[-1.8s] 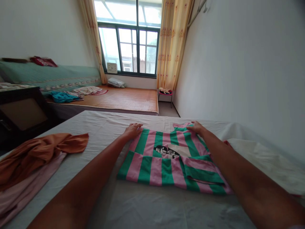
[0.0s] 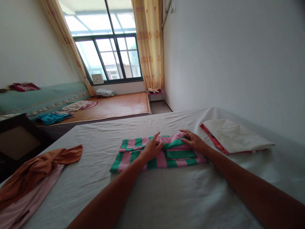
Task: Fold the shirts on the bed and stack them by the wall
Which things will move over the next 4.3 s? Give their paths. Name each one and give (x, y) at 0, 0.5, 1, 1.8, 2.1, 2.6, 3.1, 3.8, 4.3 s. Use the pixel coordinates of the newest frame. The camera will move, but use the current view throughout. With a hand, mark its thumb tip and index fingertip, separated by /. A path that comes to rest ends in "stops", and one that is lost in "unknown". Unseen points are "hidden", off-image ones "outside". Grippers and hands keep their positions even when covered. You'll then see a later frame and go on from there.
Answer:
pink and green striped shirt: (160, 154) (159, 154) (159, 154) (160, 153) (157, 154) (156, 154) (157, 154) (172, 151) (184, 150)
left hand: (163, 143)/(162, 133) (166, 146)/(170, 140) (168, 150)/(168, 143) (167, 151)/(168, 143) (168, 151)/(167, 142) (153, 146)/(150, 139) (124, 149)/(123, 145) (151, 138)/(149, 139) (195, 133)/(191, 136)
right hand: (181, 139)/(178, 131) (179, 141)/(174, 135) (177, 145)/(178, 136) (193, 132)/(192, 132) (175, 144)/(171, 137) unknown

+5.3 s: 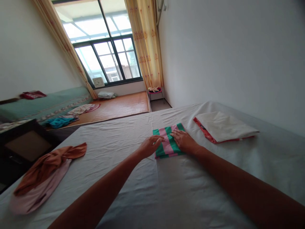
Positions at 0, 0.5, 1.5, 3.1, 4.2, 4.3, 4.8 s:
pink and green striped shirt: (169, 141) (166, 141) (214, 113) (216, 125) stops
orange T-shirt: (49, 165) (49, 165) (49, 165) (91, 143) (146, 145) (149, 146) (149, 147)
left hand: (163, 145)/(167, 143) (164, 152)/(167, 142) (160, 149)/(161, 140) (98, 127)/(104, 129) (117, 131)/(117, 130) (117, 132)/(119, 131) (128, 160)/(128, 159)
right hand: (173, 140)/(168, 135) (177, 134)/(180, 127) (222, 113)/(225, 113) (146, 143)/(145, 143) unknown

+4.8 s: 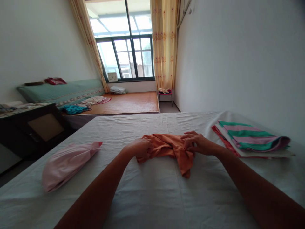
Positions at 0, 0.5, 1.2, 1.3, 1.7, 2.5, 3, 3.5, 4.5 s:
orange T-shirt: (167, 148) (164, 135) (161, 135) (161, 135) (163, 140) (163, 141) (164, 140) (166, 142) (163, 134)
left hand: (148, 156)/(148, 155) (135, 119)/(134, 120) (136, 154)/(142, 146) (133, 154)/(140, 148) (134, 149)/(132, 152) (144, 166)/(146, 161) (140, 156)/(142, 155) (133, 157)/(135, 157) (139, 135)/(141, 134)

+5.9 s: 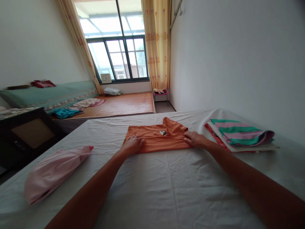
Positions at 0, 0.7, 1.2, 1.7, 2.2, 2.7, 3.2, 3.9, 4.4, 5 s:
left hand: (145, 141)/(145, 142) (166, 132)/(166, 131) (162, 132)/(167, 134) (169, 134)/(170, 135) (168, 134)/(171, 131) (141, 127)/(142, 124) (131, 127)/(134, 127) (143, 133)/(148, 133) (171, 139)/(171, 136) (168, 143)/(171, 142)
right hand: (183, 138)/(182, 136) (178, 130)/(178, 130) (187, 127)/(184, 130) (182, 132)/(183, 132) (175, 132)/(172, 133) (180, 126)/(180, 126) (169, 123)/(170, 122) (183, 137)/(176, 135) (180, 132)/(179, 132) (184, 140)/(181, 140)

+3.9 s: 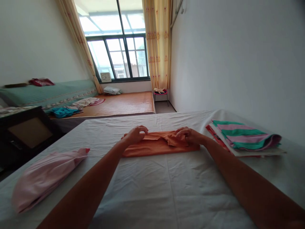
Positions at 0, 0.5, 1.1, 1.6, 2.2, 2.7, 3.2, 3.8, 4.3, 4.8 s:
left hand: (143, 135)/(148, 136) (172, 142)/(172, 139) (169, 146)/(172, 145) (165, 136)/(167, 131) (169, 139)/(170, 139) (171, 144)/(172, 136) (171, 144)/(172, 136) (150, 141)/(155, 137) (131, 140)/(134, 139) (135, 139)/(132, 141)
right hand: (184, 140)/(177, 138) (182, 135)/(181, 135) (186, 144)/(183, 143) (185, 138)/(185, 136) (185, 132)/(182, 133) (189, 127)/(189, 128) (191, 133)/(188, 131) (170, 143)/(167, 137) (180, 139)/(171, 135) (179, 139)/(172, 135)

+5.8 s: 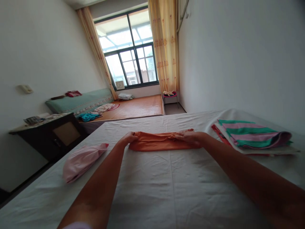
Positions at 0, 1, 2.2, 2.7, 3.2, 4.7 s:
orange T-shirt: (163, 141) (185, 137) (181, 138) (180, 139) (183, 127) (242, 134)
right hand: (176, 137)/(175, 134) (204, 123)/(199, 127) (189, 136)/(188, 133) (182, 134)/(187, 135) (190, 123)/(188, 118) (168, 151)/(166, 150)

